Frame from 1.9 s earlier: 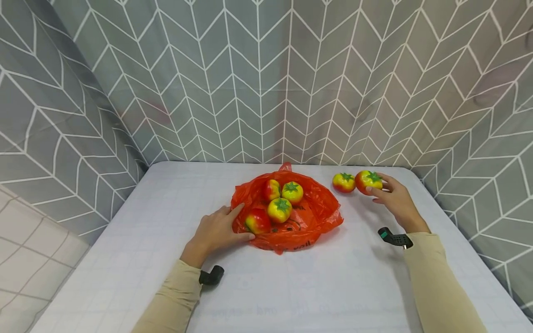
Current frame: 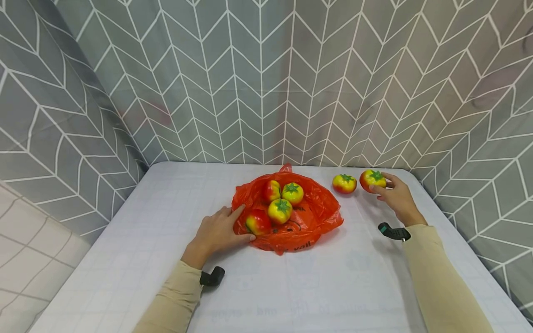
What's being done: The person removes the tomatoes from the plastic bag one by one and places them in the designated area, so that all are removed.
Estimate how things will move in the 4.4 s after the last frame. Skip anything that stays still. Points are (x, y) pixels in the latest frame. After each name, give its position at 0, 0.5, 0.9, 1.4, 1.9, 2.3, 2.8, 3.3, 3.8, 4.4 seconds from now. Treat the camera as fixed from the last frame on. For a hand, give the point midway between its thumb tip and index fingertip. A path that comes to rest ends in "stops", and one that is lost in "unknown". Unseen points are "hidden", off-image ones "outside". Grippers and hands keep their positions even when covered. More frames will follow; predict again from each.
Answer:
right hand: (377, 179) (377, 178) (377, 180) (376, 182) (374, 182) (375, 182) (377, 183) (382, 185) (382, 189) (381, 181)

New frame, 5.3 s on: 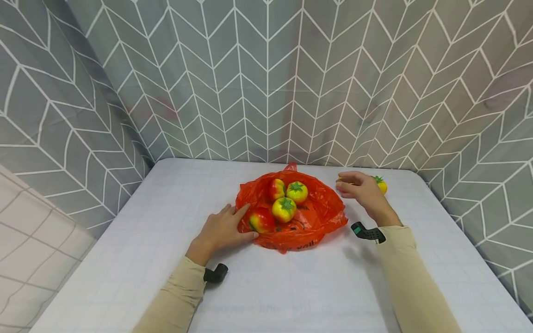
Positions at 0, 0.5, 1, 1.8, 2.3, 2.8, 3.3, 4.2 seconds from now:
right hand: (338, 179) (310, 178) (299, 180) (295, 186) (294, 189) (293, 189) (296, 186) (301, 184)

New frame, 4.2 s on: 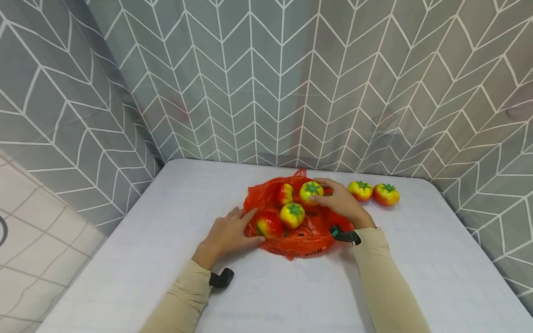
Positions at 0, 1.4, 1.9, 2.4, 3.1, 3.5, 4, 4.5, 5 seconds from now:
red and yellow tomato: (311, 192) (322, 194) (328, 194) (337, 192) (349, 189) (358, 191) (367, 194) (370, 198) (372, 203)
right hand: (311, 189) (322, 191) (329, 191) (340, 188) (353, 184) (362, 186) (370, 189) (375, 193) (376, 197)

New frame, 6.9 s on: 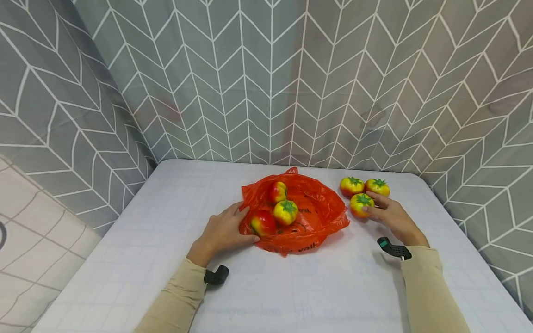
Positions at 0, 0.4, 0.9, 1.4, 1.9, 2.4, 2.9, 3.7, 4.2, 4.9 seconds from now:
right hand: (366, 201) (365, 201) (365, 200) (366, 200) (370, 199) (381, 190) (377, 186) (348, 191) (335, 191) (310, 189)

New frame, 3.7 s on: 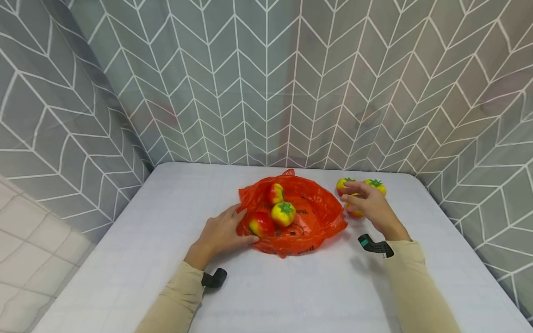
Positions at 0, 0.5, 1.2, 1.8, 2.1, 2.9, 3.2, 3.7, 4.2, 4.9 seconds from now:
right hand: (344, 191) (331, 192) (307, 191) (294, 194) (291, 196) (284, 205) (283, 207) (282, 210) stops

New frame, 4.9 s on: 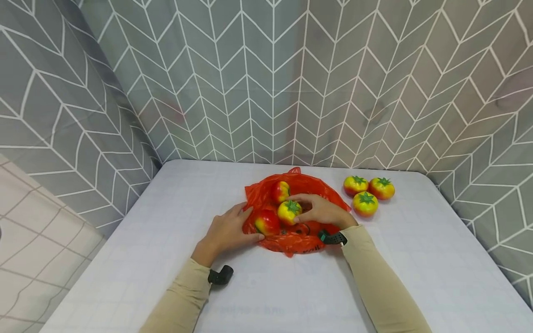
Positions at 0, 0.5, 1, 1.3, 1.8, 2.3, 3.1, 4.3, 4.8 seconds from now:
red and yellow tomato: (290, 212) (290, 212) (290, 210) (292, 208) (293, 204) (296, 198) (307, 194) (324, 192) (333, 188)
right hand: (288, 211) (289, 210) (289, 208) (290, 206) (291, 203) (295, 197) (307, 193) (326, 189) (335, 186)

